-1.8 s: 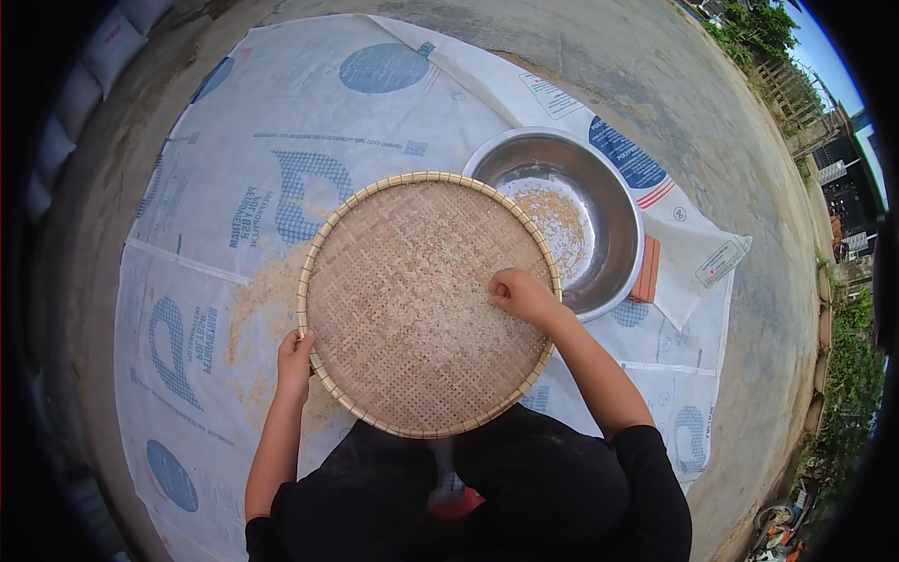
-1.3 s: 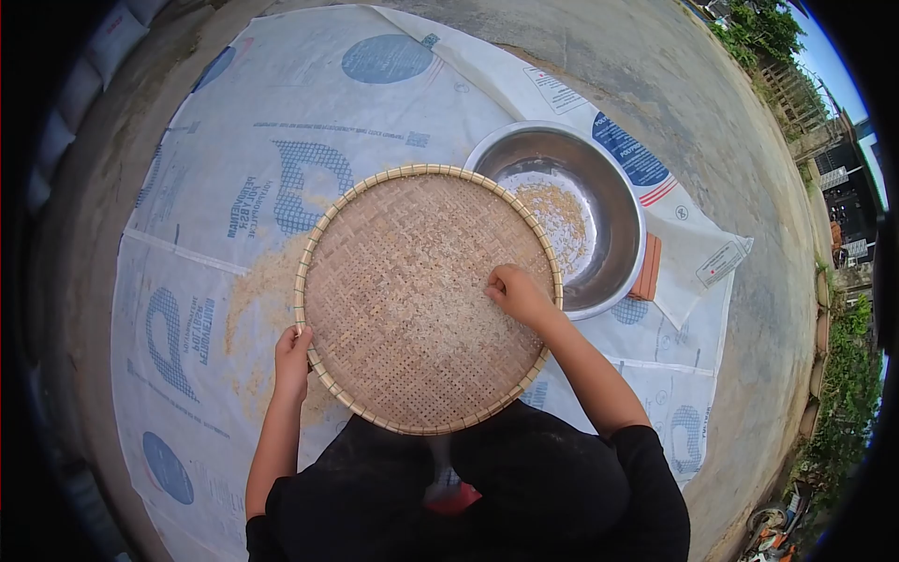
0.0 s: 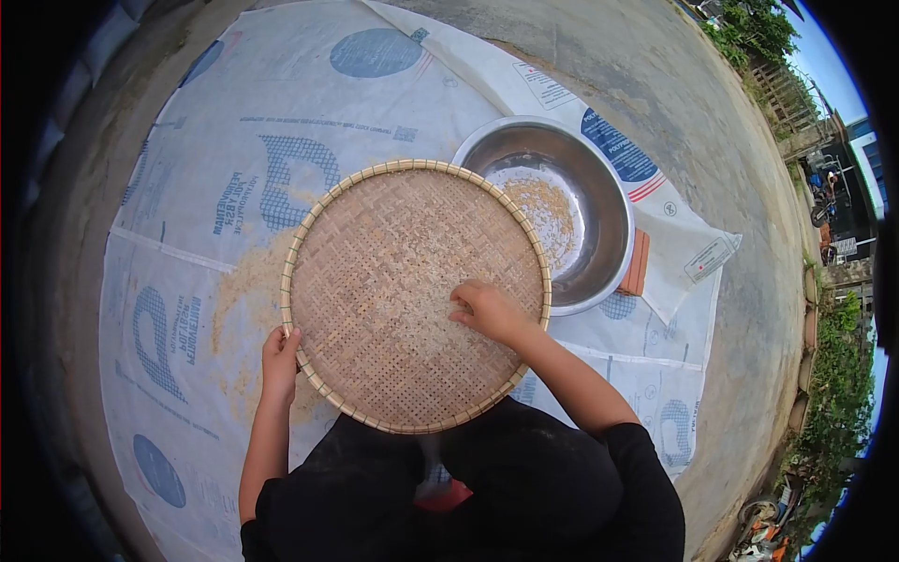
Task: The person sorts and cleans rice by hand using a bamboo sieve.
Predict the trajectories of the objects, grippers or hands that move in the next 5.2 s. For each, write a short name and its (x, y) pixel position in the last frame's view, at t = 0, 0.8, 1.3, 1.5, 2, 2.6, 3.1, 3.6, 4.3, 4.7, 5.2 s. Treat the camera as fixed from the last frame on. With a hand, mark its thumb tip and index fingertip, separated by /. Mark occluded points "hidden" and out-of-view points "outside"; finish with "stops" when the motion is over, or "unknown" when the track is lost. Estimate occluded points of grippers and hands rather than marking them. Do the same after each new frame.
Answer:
round woven bamboo sieve: (416, 295) (409, 296) (406, 295) (408, 294) (409, 295) (403, 295) (417, 290) (420, 290) (412, 291) (411, 291) (347, 278)
left hand: (297, 328)/(301, 330) (296, 330)/(301, 333) (296, 332)/(301, 334) (295, 333)/(300, 332) (296, 332)/(301, 333) (292, 331)/(301, 333) (228, 294)/(210, 295) (302, 287)/(298, 274) (241, 271)/(261, 260) (278, 293)/(267, 278) (238, 308)/(238, 301)
right hand: (458, 312)/(463, 302) (538, 253)/(549, 242) (460, 246)/(462, 234) (428, 240)/(431, 232) (427, 235)/(431, 233) (522, 233)/(532, 221) (523, 229)/(530, 234) (524, 229)/(531, 233) (523, 229)/(530, 233) (523, 231)/(529, 237) (484, 228)/(486, 230)

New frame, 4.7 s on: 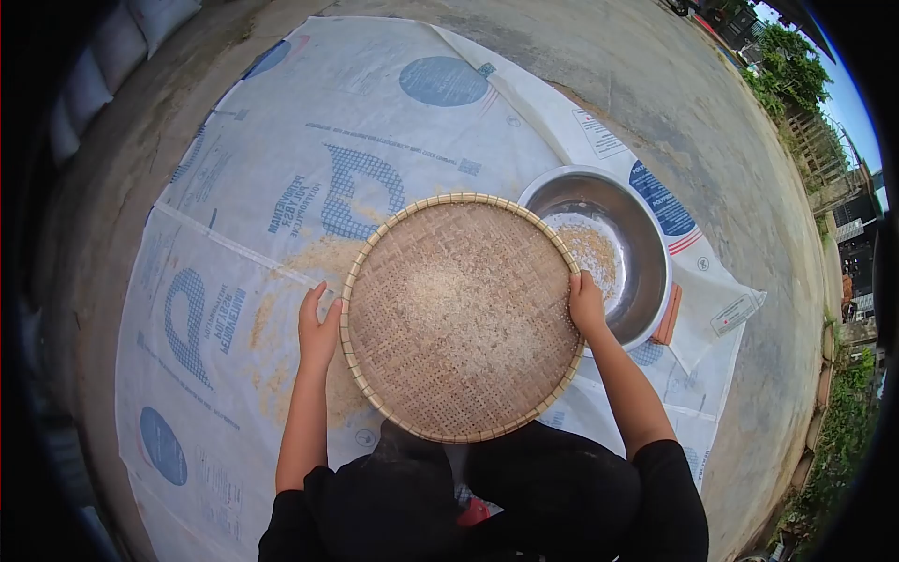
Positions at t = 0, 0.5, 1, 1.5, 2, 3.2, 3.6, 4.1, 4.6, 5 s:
round woven bamboo sieve: (464, 318) (412, 298) (425, 304) (454, 314) (460, 317) (466, 320) (465, 320) (466, 318) stops
left hand: (342, 301)/(331, 285) (296, 309)/(295, 302) (303, 316)/(302, 309) (338, 338)/(340, 335) (332, 318)/(345, 323) (345, 326)/(354, 341) (347, 328)/(353, 337) (343, 322)/(352, 332) (355, 272)/(355, 293) (366, 269)/(360, 283)
right hand: (574, 275)/(578, 281) (543, 269)/(542, 271) (544, 273)/(551, 277) (554, 269)/(557, 258) (479, 278)/(485, 276) (580, 275)/(584, 259) (503, 294)/(506, 289) (504, 290)/(506, 289) stops

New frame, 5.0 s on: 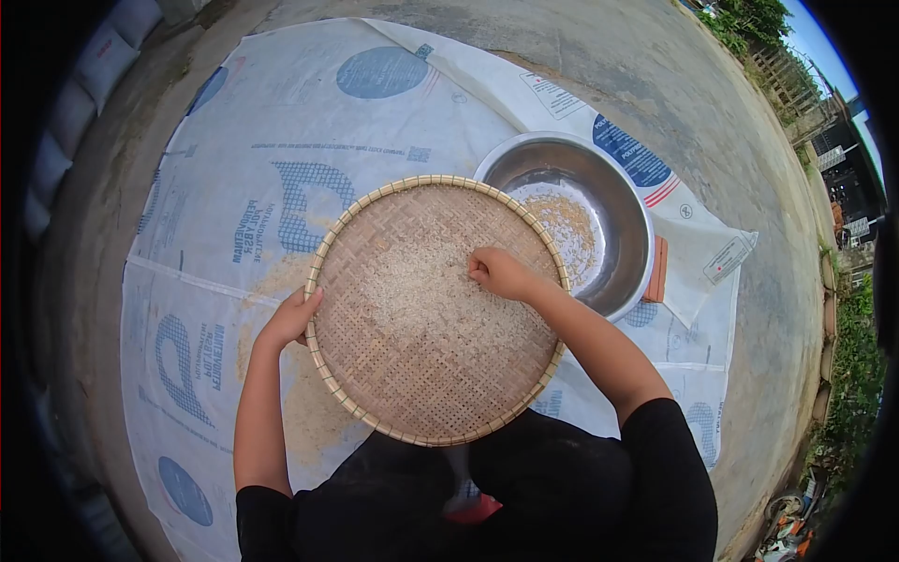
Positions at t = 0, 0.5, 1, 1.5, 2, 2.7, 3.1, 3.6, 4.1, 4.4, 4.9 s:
left hand: (321, 287)/(321, 300) (317, 295)/(318, 314) (310, 282)/(317, 297) (309, 281)/(318, 295) (306, 279)/(318, 291) (307, 283)/(318, 296) (306, 281)/(318, 293) (305, 282)/(317, 295) (339, 290)/(320, 273) (452, 320)/(432, 283) (377, 374)/(358, 338)
right hand: (475, 275)/(478, 272) (569, 231)/(572, 219) (457, 298)/(456, 292) (457, 296)/(457, 294) (576, 219)/(578, 208) (446, 298)/(444, 289) (423, 298)/(425, 296) (562, 226)/(566, 218) (546, 248)/(553, 247) stops

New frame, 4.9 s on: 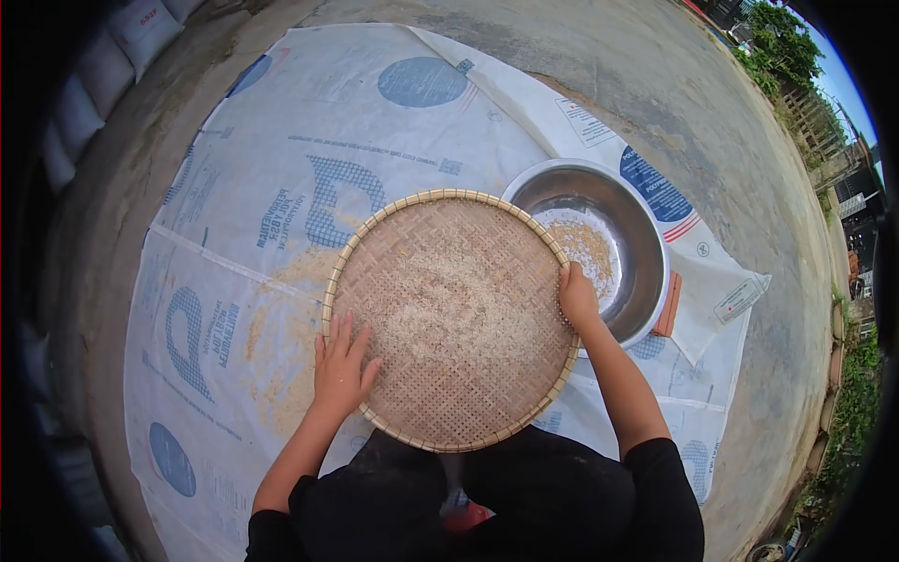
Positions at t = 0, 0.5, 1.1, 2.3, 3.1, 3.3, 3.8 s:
round woven bamboo sieve: (449, 319) (401, 311) (427, 310) (461, 315) stops
left hand: (386, 370)/(372, 333) (282, 311)/(287, 309) (305, 327)/(306, 323) (342, 335)/(347, 338) stops
right hand: (563, 271)/(571, 269) (533, 270)/(540, 268) (545, 262)/(554, 263) (481, 282)/(483, 278) (485, 285)/(485, 284) (486, 285)/(487, 284) (589, 256)/(595, 246)

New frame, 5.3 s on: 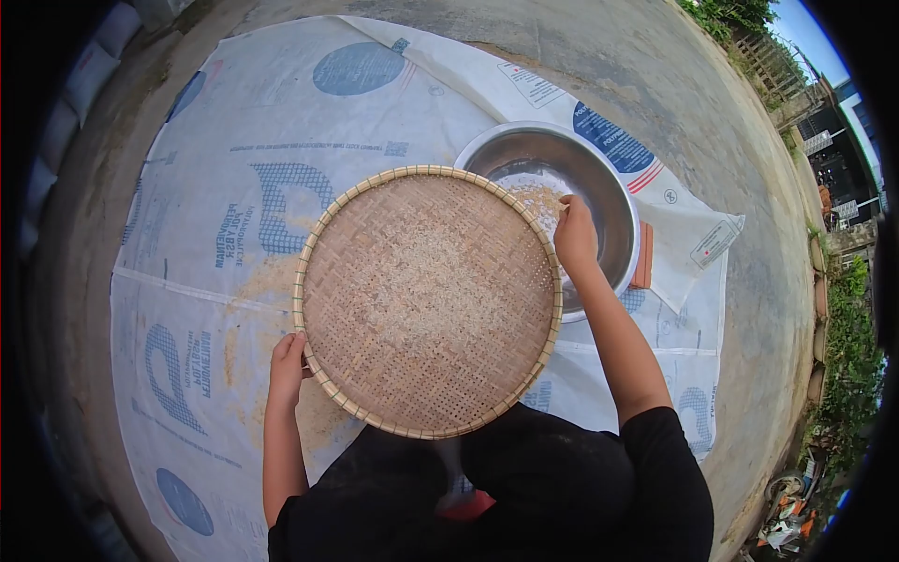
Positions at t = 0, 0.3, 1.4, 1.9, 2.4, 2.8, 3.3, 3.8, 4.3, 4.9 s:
left hand: (300, 332)/(312, 340) (299, 332)/(311, 341) (299, 332)/(311, 343) (335, 319)/(328, 305) (403, 310)/(398, 305) (400, 306)/(394, 302) (403, 301)/(400, 299) (459, 258)/(460, 244) (428, 343)/(425, 336) (512, 222)/(520, 206)
right hand: (555, 216)/(557, 206) (478, 270)/(475, 259) (557, 228)/(566, 223) (537, 239)/(542, 244) (538, 240)/(543, 246) unknown

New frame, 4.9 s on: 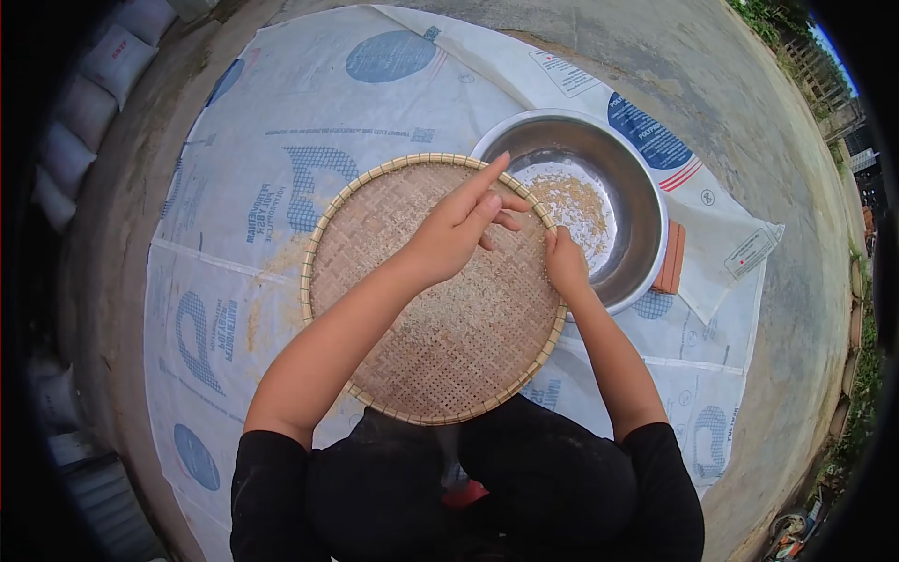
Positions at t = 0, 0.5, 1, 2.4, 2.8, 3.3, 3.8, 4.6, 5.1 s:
left hand: (494, 212)/(509, 196) (436, 333)/(436, 325) (442, 323)/(439, 316) (446, 218)/(451, 199) (390, 290)/(384, 281) (390, 295)/(385, 290) (388, 286)/(382, 284) (398, 293)/(398, 286) (416, 281)/(412, 276)

